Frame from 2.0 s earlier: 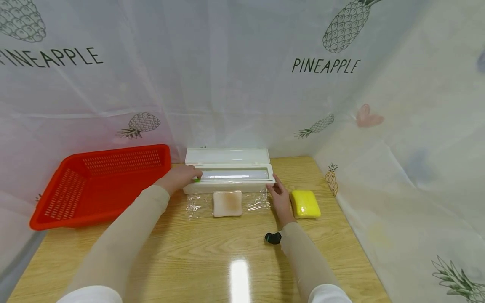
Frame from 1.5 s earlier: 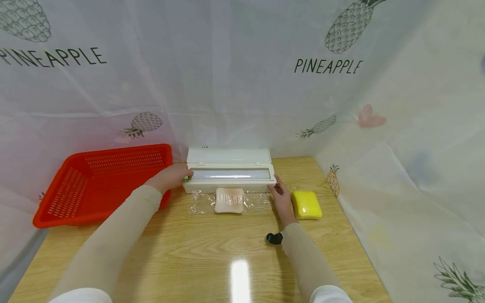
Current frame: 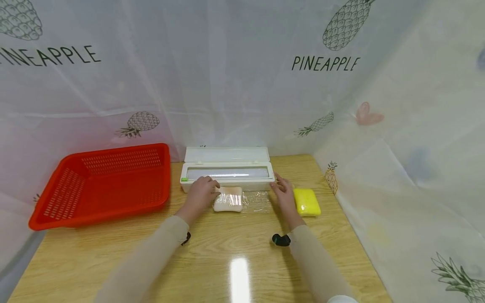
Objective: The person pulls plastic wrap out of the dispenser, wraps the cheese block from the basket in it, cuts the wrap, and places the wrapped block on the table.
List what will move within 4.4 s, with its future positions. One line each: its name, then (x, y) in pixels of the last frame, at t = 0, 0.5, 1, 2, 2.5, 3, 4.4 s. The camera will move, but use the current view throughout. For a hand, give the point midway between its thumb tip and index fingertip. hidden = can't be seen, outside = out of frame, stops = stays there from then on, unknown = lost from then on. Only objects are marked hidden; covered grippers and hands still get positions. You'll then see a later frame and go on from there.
pale toast-shaped cheese block: (228, 199) (228, 199) (227, 199) (221, 209) (218, 220) stops
sheet of clear plastic wrap: (232, 200) (228, 200) (227, 200) (225, 219) (220, 228) (221, 229) (223, 230)
left hand: (219, 194) (225, 209) (225, 210) (212, 213) (208, 221) (210, 222) (224, 269)
right hand: (274, 180) (250, 198) (239, 210) (241, 206) (237, 215) (232, 221) (247, 258)

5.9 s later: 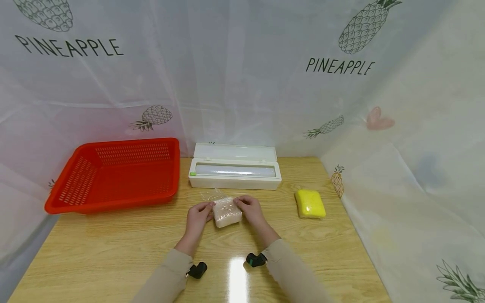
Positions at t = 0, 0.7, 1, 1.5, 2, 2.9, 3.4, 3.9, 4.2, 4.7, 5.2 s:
pale toast-shaped cheese block: (227, 212) (227, 214) (227, 215) (225, 215) (221, 213) (229, 231) (229, 219) (236, 197) (235, 196) (237, 202) (237, 203)
sheet of clear plastic wrap: (225, 209) (225, 211) (225, 212) (224, 212) (222, 209) (236, 230) (232, 225) (237, 207) (235, 207) (235, 212) (236, 213)
left hand: (213, 206) (214, 212) (214, 214) (216, 214) (217, 212) (229, 226) (225, 205) (220, 221) (224, 230) (223, 239) (226, 240)
right hand: (235, 203) (237, 207) (235, 209) (233, 213) (235, 217) (235, 218) (241, 217) (247, 202) (247, 202) (249, 205) (251, 217)

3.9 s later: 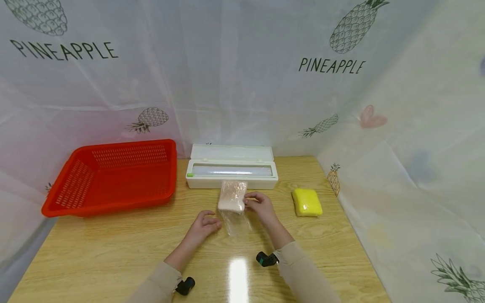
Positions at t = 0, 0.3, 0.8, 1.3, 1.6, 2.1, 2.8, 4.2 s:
left hand: (217, 220) (221, 230) (221, 239) (223, 240) (224, 240) (224, 241) (226, 209) (226, 197)
right hand: (244, 201) (244, 201) (246, 204) (248, 217) (246, 231) (244, 237) (246, 209) (247, 199)

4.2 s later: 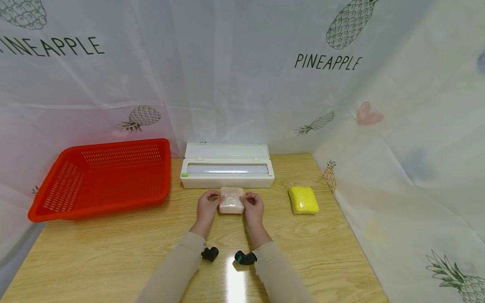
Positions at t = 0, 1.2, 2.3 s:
left hand: (222, 197) (227, 206) (224, 208)
right hand: (243, 199) (237, 203) (240, 208)

